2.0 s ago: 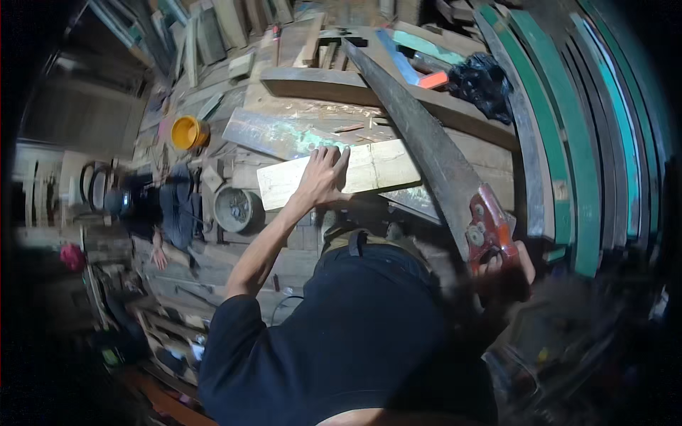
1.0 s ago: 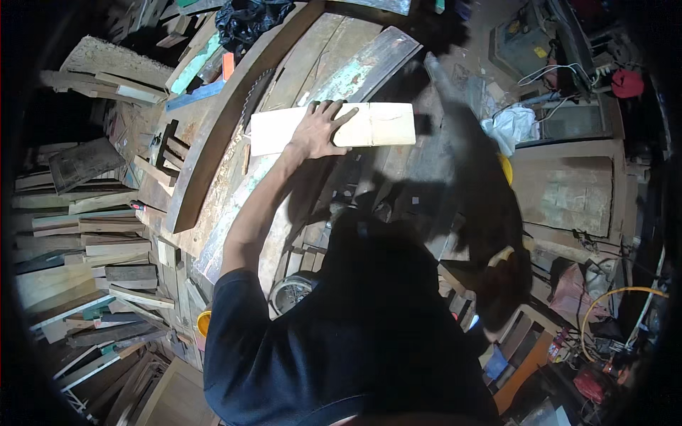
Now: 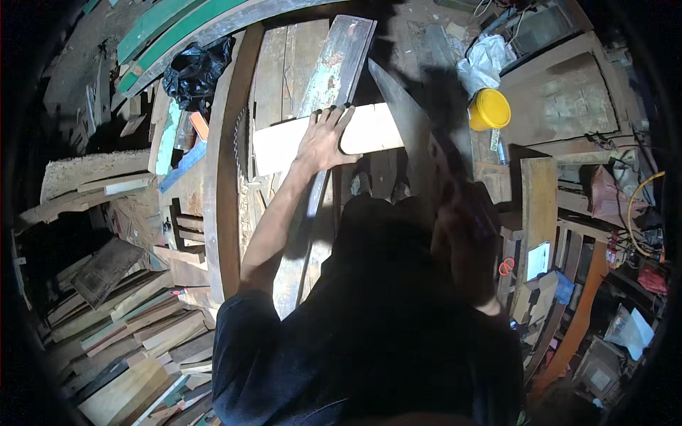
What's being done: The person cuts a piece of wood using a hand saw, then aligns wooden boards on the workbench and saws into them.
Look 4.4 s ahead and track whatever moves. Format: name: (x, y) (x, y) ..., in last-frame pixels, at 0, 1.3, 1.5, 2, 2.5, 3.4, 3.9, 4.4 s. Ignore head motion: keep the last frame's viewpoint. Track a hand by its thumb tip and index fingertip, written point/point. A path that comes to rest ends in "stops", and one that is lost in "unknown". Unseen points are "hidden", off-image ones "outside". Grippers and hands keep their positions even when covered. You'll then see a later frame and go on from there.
pale wooden board: (332, 136) (331, 135) (329, 138) (347, 136) (326, 166) (301, 196) (305, 198) (305, 200)
hand saw with red handle: (424, 151) (410, 134) (409, 143) (443, 125) (543, 95) (356, 144) (353, 144) (349, 132)
left hand: (355, 159)/(350, 109) (357, 158)/(360, 113) (355, 164)/(363, 117) (372, 163)/(379, 122) (356, 171)/(314, 145) (326, 187)/(285, 172) (330, 187)/(288, 174) (329, 185)/(286, 180)
right hand: (453, 206)/(449, 216) (429, 143)/(429, 149) (434, 184)/(435, 193) (508, 141)/(501, 150) (512, 86)/(511, 93) (452, 157)/(451, 151) (452, 156)/(457, 154) (450, 121)/(454, 123)

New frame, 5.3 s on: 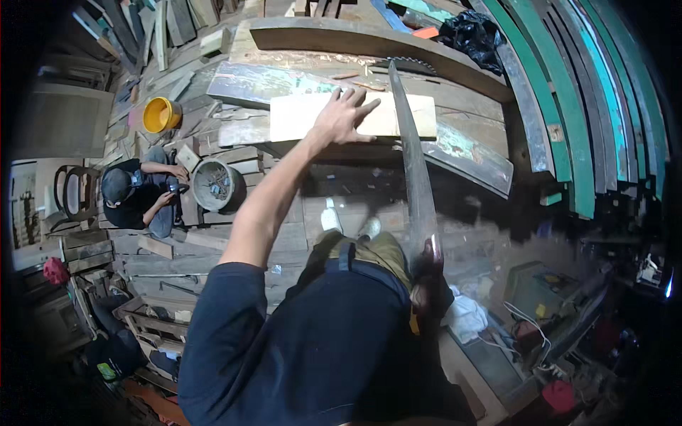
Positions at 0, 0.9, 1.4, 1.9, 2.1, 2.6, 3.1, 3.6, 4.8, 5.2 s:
hand saw with red handle: (418, 181) (409, 187) (402, 178) (408, 165) (411, 183) (409, 179) (412, 167) (414, 180) (428, 183) (487, 181)
left hand: (372, 139)/(377, 100) (368, 138)/(376, 98) (367, 138)/(377, 99) (369, 137)/(378, 97) (369, 136)/(379, 97) (369, 136)/(379, 98) (370, 136)/(380, 98) (370, 134)/(381, 96) (375, 129)/(378, 89) (368, 122)/(345, 78)
right hand: (420, 270)/(420, 269) (402, 277)/(401, 279) (397, 270)/(397, 271) (403, 261)/(399, 263) (403, 269)/(400, 271) (401, 268)/(399, 271) (410, 260)/(404, 271) (408, 268)/(404, 278) (434, 277)/(434, 276) (479, 283)/(477, 292)

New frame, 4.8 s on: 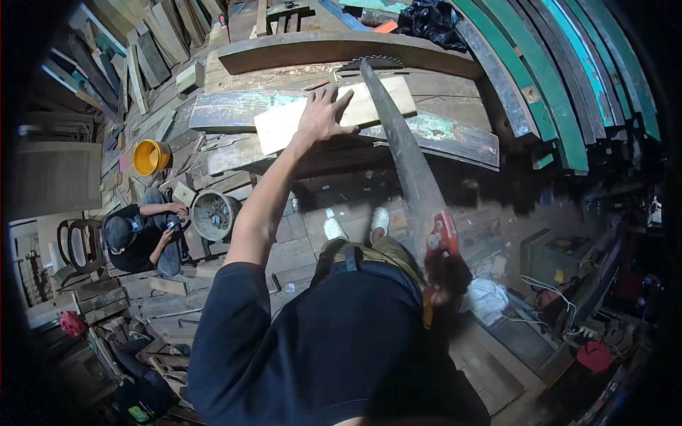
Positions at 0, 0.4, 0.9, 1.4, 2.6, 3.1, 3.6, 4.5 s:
pale wooden board: (336, 112) (334, 113) (318, 128) (335, 129) (267, 106) (269, 107) (263, 103) (271, 108)
hand saw with red handle: (413, 170) (469, 155) (423, 118) (421, 116) (328, 92) (324, 94) (310, 84) (323, 96)
left hand: (355, 130)/(350, 91) (346, 125)/(316, 87) (343, 131)/(308, 95) (344, 133)/(317, 121) (264, 110)/(258, 98) (284, 102)/(272, 92) (283, 93)/(262, 89) (273, 103)/(271, 91)
right hand: (439, 260)/(438, 260) (484, 257)/(484, 267) (491, 205)/(489, 208) (501, 176)/(498, 175) (400, 158)/(398, 159) (381, 167)/(389, 171) (349, 153)/(363, 155) (361, 176)/(370, 180)

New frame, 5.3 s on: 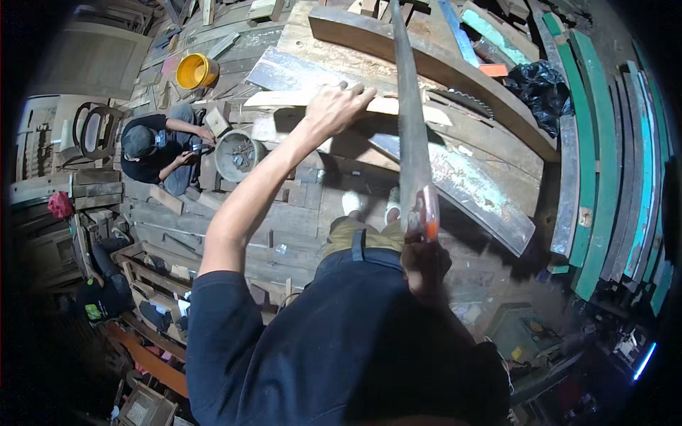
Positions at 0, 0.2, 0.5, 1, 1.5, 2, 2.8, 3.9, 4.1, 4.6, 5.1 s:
pale wooden board: (350, 106) (351, 99) (352, 90) (358, 95) (394, 29) (399, 32) (406, 31) (402, 30) (402, 26) stops
hand saw with red handle: (413, 133) (416, 121) (413, 143) (425, 119) (481, 49) (472, 38) (477, 67) (479, 65) (476, 31) (474, 22) (490, 14)
left hand: (360, 103)/(365, 92) (370, 100)/(364, 86) (369, 90)/(363, 73) (363, 93)/(367, 80) (401, 21)/(412, 14) (401, 28)/(411, 25) (407, 25)/(409, 24) (407, 26)/(414, 24) (410, 20)/(415, 19) (407, 14)/(410, 15) (400, 10)/(407, 10)
right hand: (410, 238)/(415, 243) (404, 230)/(407, 228) (407, 245)/(411, 244) (422, 213)/(424, 222) (470, 132)/(472, 142) (460, 117)/(463, 125) (475, 149)/(485, 135) (471, 132)/(481, 121) (465, 92)/(466, 99) (452, 88)/(456, 96) (456, 77)/(460, 91)

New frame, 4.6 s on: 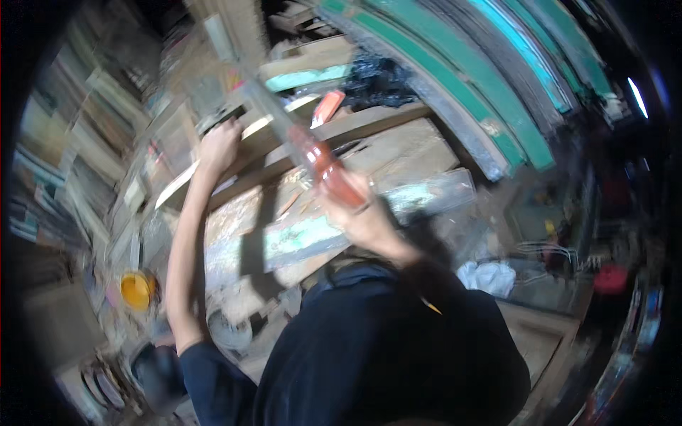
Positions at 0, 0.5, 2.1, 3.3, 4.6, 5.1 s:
hand saw with red handle: (282, 122) (286, 110) (308, 135) (289, 118) (318, 150) (302, 141)
left hand: (235, 138)/(237, 134) (227, 137)/(232, 130) (240, 144)/(245, 138) (240, 140)/(242, 136) (249, 137)/(253, 131) (248, 140)/(251, 132)
right hand: (317, 197)/(324, 197) (312, 195)/(324, 197) (373, 191)/(367, 193) (333, 161)/(341, 167) (381, 222)/(382, 213) (355, 201)/(357, 191)

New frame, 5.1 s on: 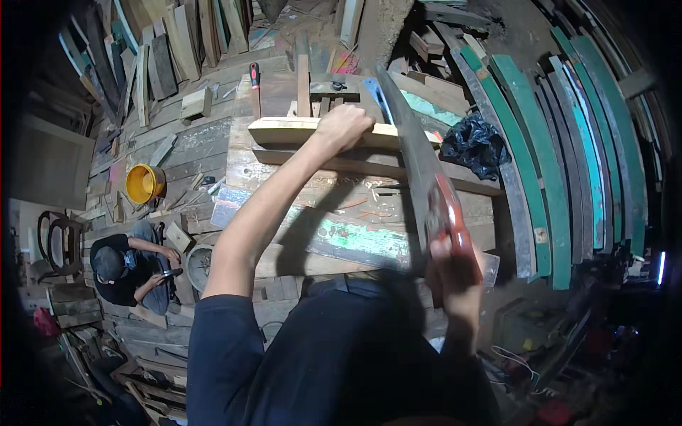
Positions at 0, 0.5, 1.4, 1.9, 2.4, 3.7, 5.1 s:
pale wooden board: (345, 134) (344, 149) (344, 149) (344, 148) (346, 136) (342, 157) (343, 133)
hand saw with red handle: (421, 165) (415, 170) (414, 162) (415, 167) (422, 176) (423, 179) (416, 183)
left hand: (354, 129)/(359, 124) (357, 143)/(359, 139) (353, 142)/(360, 133) (355, 139)/(357, 134) (356, 128)/(356, 128) (349, 158)/(361, 147) (361, 140)/(359, 121)
right hand: (437, 239)/(438, 232) (429, 243)/(430, 238) (422, 208)/(427, 193) (421, 230)/(421, 232) (429, 254)/(432, 249) (438, 259)/(436, 267) (412, 271)/(413, 259)

